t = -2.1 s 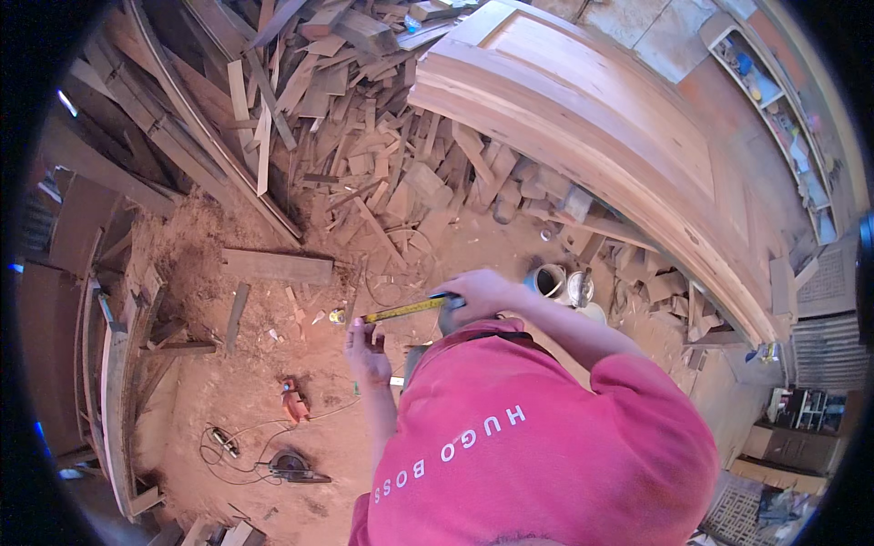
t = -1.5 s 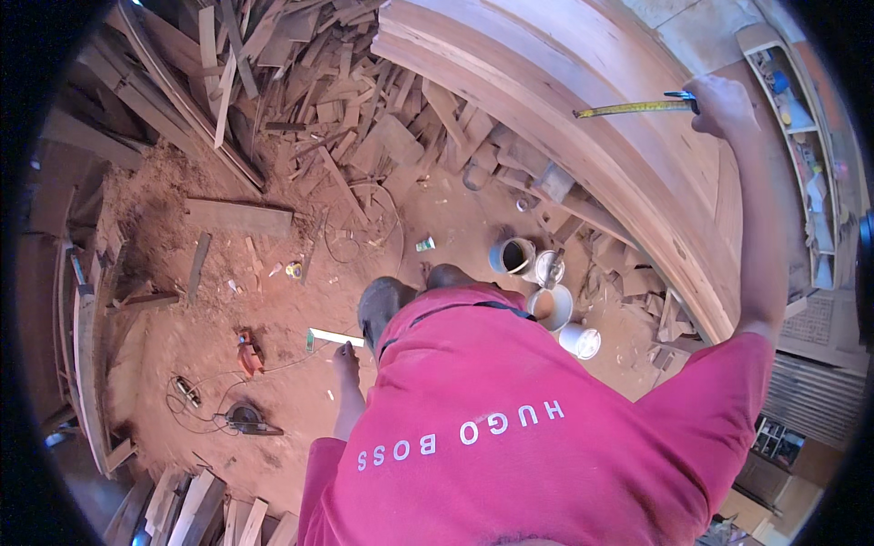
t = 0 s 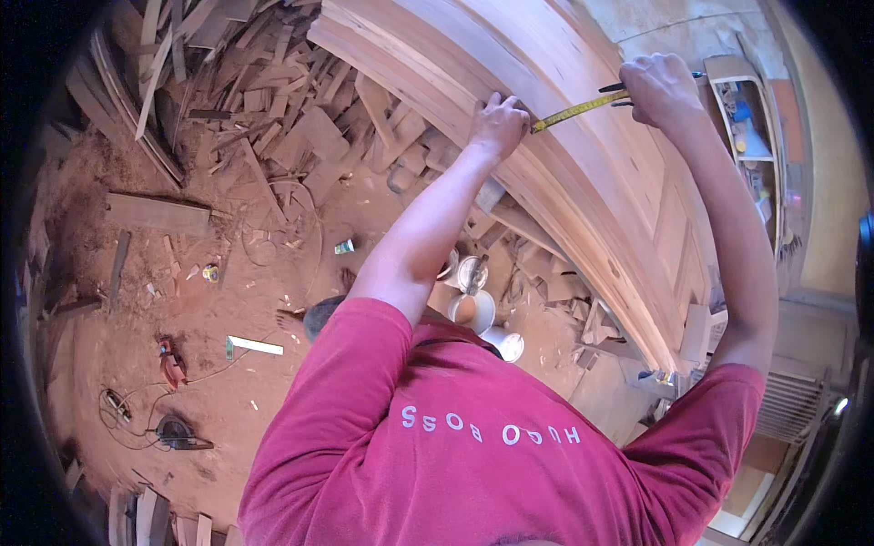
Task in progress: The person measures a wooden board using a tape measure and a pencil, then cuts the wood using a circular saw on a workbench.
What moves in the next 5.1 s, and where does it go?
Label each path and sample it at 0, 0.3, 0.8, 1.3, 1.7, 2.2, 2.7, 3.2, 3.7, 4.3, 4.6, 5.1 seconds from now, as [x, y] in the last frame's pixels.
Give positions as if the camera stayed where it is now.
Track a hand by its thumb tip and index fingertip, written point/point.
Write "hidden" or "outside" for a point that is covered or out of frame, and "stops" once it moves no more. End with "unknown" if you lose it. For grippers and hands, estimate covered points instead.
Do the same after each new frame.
black tape measure with yellow blade: [620, 91] [620, 94] [629, 92] [644, 81] [655, 95] [660, 100] [659, 94] [656, 97] [654, 96] [635, 98] [625, 96] [627, 130]
dark marking pen: [623, 104] [625, 106] [620, 99] [633, 110] [644, 125] [651, 128] [650, 122] [649, 123] [652, 113] [627, 102] [623, 103] [624, 139]
left hand: [527, 129]/[529, 123] [530, 124]/[530, 123] [531, 122]/[527, 118] [537, 131]/[530, 120] [532, 125]/[533, 123] [530, 125]/[532, 123] [535, 124]/[533, 121] [430, 215]/[422, 199] [405, 261]/[398, 254] [546, 129]/[546, 125] [539, 126]/[545, 123] [526, 177]/[528, 165]
right hand: [650, 98]/[644, 92] [648, 92]/[643, 88] [651, 91]/[638, 79] [662, 99]/[635, 77] [673, 113]/[645, 88] [678, 116]/[649, 89] [677, 115]/[652, 89] [667, 96]/[640, 70] [679, 123]/[656, 98] [660, 102]/[651, 94] [652, 95]/[646, 93] [643, 137]/[637, 131]

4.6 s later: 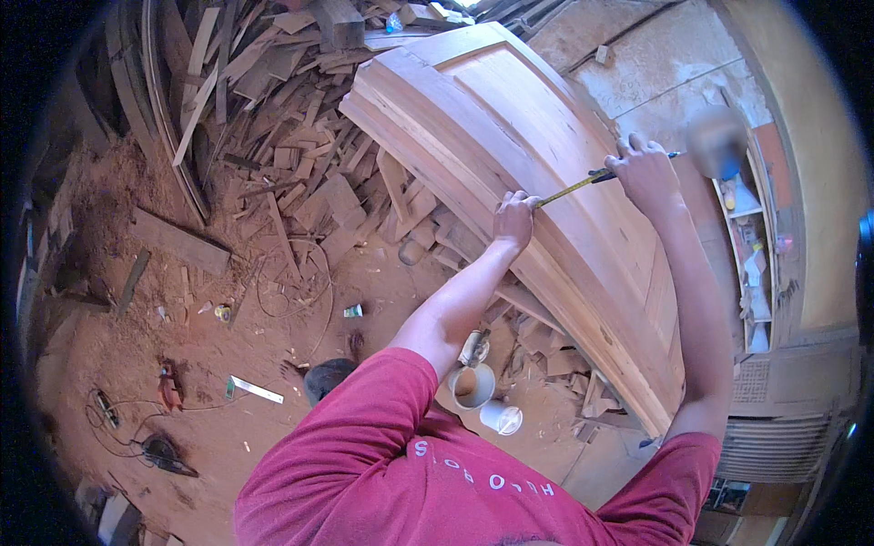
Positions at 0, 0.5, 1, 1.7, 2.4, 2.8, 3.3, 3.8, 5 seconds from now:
black tape measure with yellow blade: [606, 172] [609, 203] [425, 362] [376, 404] [318, 391] [246, 369] [178, 324] [128, 297] [52, 322]
dark marking pen: [602, 179] [605, 212] [417, 355] [362, 371] [315, 383] [235, 357] [174, 316] hidden [44, 242]
left hand: [533, 206]/[539, 203] [521, 252]/[523, 241] [358, 366]/[358, 354] [336, 411]/[337, 404] [287, 394]/[288, 390] [228, 372]/[227, 366] [154, 352]/[152, 347] [109, 353]/[109, 355] [47, 316]/[52, 313]
right hand: [627, 168]/[622, 167] [622, 208]/[617, 203] [424, 376]/[426, 360] [366, 410]/[381, 408] [303, 396]/[324, 393] [229, 376]/[251, 372] [176, 340]/[170, 323] [133, 309]/[132, 301] [40, 257]/[46, 254]

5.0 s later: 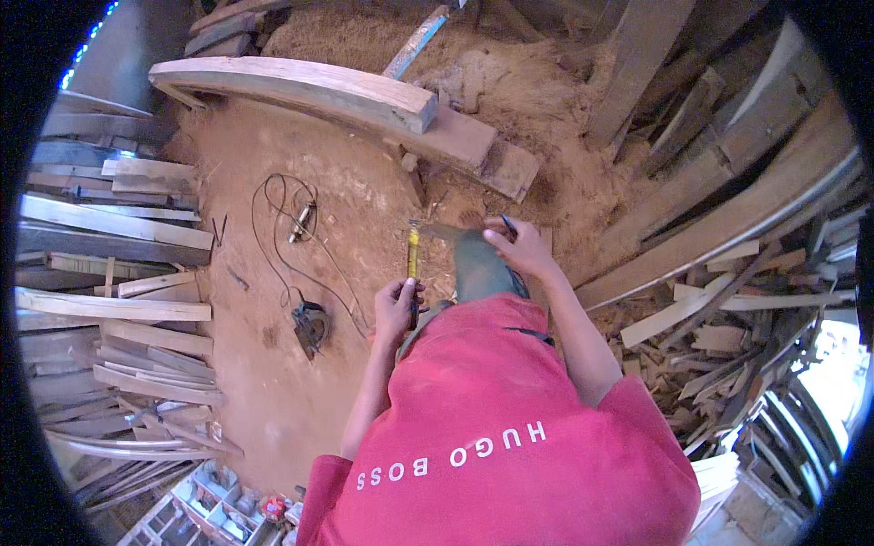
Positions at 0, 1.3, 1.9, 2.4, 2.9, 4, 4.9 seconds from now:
black tape measure with yellow blade: [411, 303] [416, 140] [386, 241] [369, 310] [296, 283] [216, 110] [206, 79]
dark marking pen: [508, 225] [449, 101] [464, 99] [381, 87] [320, 64] [257, 80] [273, 63]
pale planed wooden beam: [300, 85] [300, 85] [300, 85] [300, 85] [300, 85] [209, 62] [200, 57]
left hand: [409, 280]/[417, 283] [421, 137]/[414, 138] [441, 165]/[416, 176] [366, 281]/[360, 294] [291, 258]/[295, 273] [218, 92]/[220, 104] [207, 59]/[210, 75]
right hand: [487, 234]/[490, 227] [437, 109]/[435, 108] [444, 103]/[447, 109] [376, 98]/[384, 74] [307, 77]/[323, 56] [256, 86]/[266, 63] [259, 75]/[280, 61]

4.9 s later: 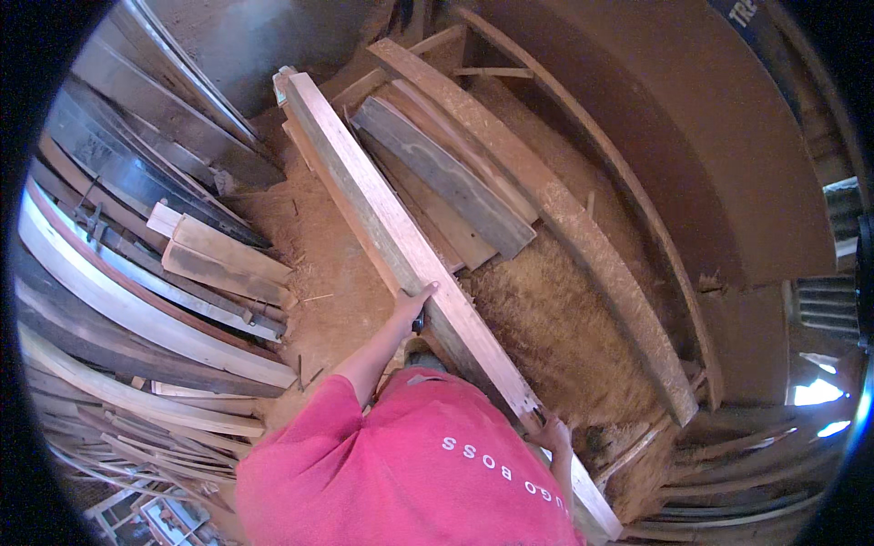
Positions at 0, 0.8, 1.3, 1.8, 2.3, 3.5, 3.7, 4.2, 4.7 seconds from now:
black tape measure with yellow blade: [418, 321] [413, 315] [409, 316] [468, 277] [522, 203] [498, 340] [479, 364] [402, 368] [405, 353]
dark marking pen: [539, 416] [528, 409] [527, 415] [605, 386] [644, 304] [499, 369] [503, 355] [446, 341] [407, 330]
pale planed wooden beam: [434, 293] [461, 337] [457, 333] [509, 294] [560, 228] [510, 113] stops
left hand: [434, 285]/[414, 290] [435, 283]/[431, 294] [425, 284]/[426, 296] [476, 241]/[479, 254] [538, 170]/[531, 182] [501, 325]/[491, 307] [439, 357]/[435, 336] [312, 412]/[320, 403] [161, 378]/[160, 372]
right hand: [524, 436]/[543, 408] [513, 434]/[536, 411] [515, 436]/[536, 412] [590, 405]/[616, 378] [628, 328]/[646, 306] [512, 326]/[494, 327] [490, 348]/[471, 352] [397, 351]/[391, 360] [396, 337]/[393, 347]

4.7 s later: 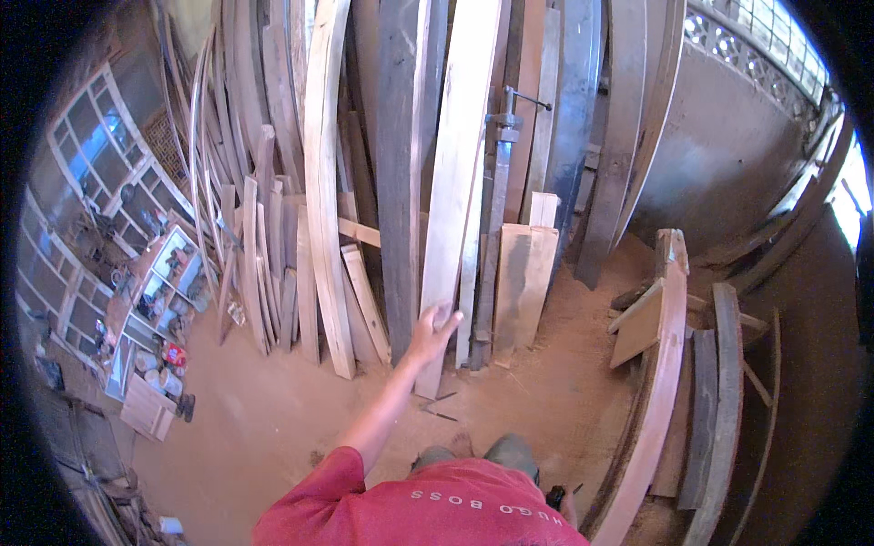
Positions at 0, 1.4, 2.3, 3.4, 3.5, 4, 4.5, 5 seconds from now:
black tape measure with yellow blade: [556, 498] [544, 374] [411, 254] hidden hidden hidden hidden outside
dark marking pen: [578, 487] [565, 366] [422, 280] hidden hidden hidden hidden [476, 505]
long dark reddish-brown plank: [397, 157] [396, 86] [290, 163] [496, 426] [494, 446] [452, 470] [459, 495] outside
left hand: [465, 316]/[451, 303] [409, 147]/[366, 131] [356, 234]/[287, 213] [399, 412]/[397, 379] [399, 417]/[397, 383] [393, 432]/[395, 396] [384, 438]/[407, 395] [387, 450]/[425, 426]
right hand: [566, 484]/[553, 486] [554, 358]/[546, 363] [383, 248]/[407, 219] [552, 458]/[584, 435] [555, 478]/[586, 453] [547, 511]/[573, 480] [518, 535]/[550, 501] outside

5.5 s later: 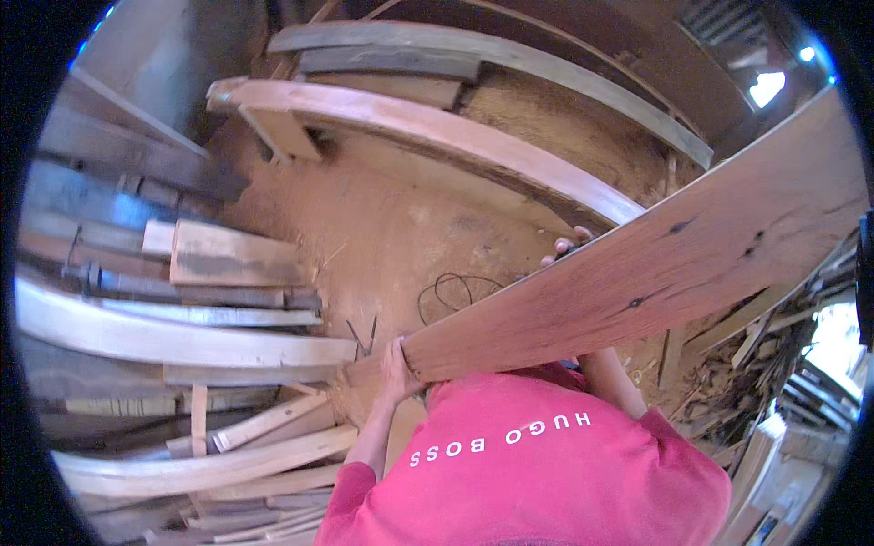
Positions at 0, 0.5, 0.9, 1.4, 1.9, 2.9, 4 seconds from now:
black tape measure with yellow blade: [567, 250] hidden hidden hidden hidden [593, 292] [616, 287]
long dark reddish-brown plank: [587, 293] [632, 244] [656, 235] [664, 245] [595, 213] [583, 203] [580, 187]
left hand: [430, 377]/[401, 337] [500, 335]/[463, 302] [530, 312]/[511, 256] [545, 235]/[540, 189] [516, 179]/[526, 149] [488, 149]/[490, 127] [548, 184]/[556, 166]
right hand: [615, 259]/[581, 226] [634, 244]/[617, 242] [648, 248]/[633, 248] [654, 247]/[641, 246] [651, 252]/[639, 251] [597, 281]/[590, 285] [629, 279]/[623, 282]

